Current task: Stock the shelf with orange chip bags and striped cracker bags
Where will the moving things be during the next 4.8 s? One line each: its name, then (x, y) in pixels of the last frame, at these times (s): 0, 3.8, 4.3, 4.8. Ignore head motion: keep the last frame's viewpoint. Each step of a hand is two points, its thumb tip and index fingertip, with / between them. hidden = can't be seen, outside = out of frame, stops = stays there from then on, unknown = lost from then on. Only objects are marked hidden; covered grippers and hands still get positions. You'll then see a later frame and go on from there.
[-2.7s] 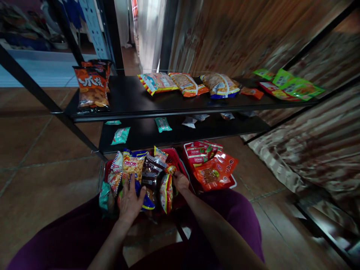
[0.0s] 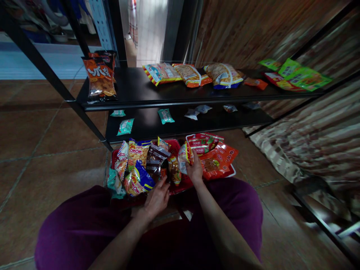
red-yellow striped cracker bag: (184, 157) (179, 143) stops
orange chip bag: (164, 173) hidden hidden (173, 172)
left hand: (167, 190)/(171, 184) (173, 186)/(169, 173) unknown
right hand: (188, 161)/(193, 148) (187, 161)/(185, 161) (183, 164)/(182, 165) (189, 158)/(188, 156)

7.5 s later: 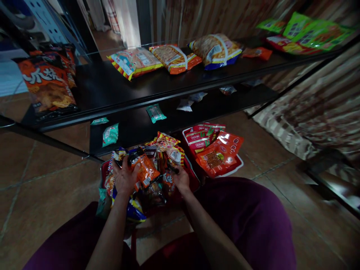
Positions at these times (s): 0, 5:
orange chip bag: (168, 180) (146, 181)
orange chip bag: (145, 170) (151, 166)

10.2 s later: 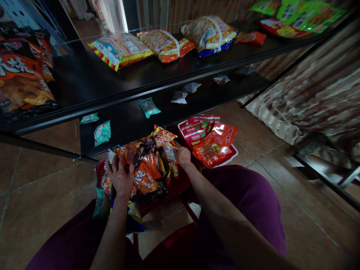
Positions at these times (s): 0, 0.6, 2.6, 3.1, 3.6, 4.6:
red-yellow striped cracker bag: (170, 155) (176, 155) hidden (180, 175) hidden hidden

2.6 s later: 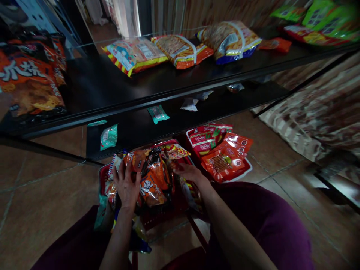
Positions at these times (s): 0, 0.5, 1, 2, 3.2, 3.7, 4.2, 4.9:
blue and yellow snack bag: (137, 234) (137, 234) (137, 234) (137, 234) (137, 234) (137, 234) (135, 233) (147, 216)
orange chip bag: (151, 190) (149, 192) (148, 193) (146, 191) (151, 189) (149, 188) (149, 192) (136, 192)
orange chip bag: (159, 173) (158, 177) (156, 177) (155, 180) (158, 176) (155, 175) (157, 178) (153, 181)

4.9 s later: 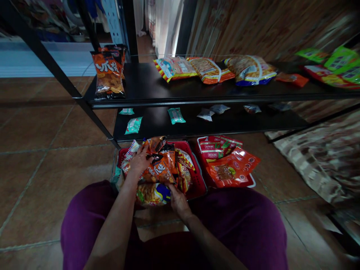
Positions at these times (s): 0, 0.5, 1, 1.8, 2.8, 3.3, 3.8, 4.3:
blue and yellow snack bag: (153, 194) (168, 189) (183, 184) stops
orange chip bag: (149, 173) (150, 170) (149, 172) (149, 177) (147, 173) (147, 178) (144, 184) hidden
orange chip bag: (154, 145) (150, 142) (149, 143) (151, 148) (155, 145) (156, 143) (161, 138) (163, 138)
left hand: (151, 158)/(147, 145) (148, 154)/(145, 148) (147, 154)/(145, 152) (149, 157)/(148, 152) (149, 160)/(150, 148) (148, 161)/(146, 144) (145, 166)/(149, 158) unknown

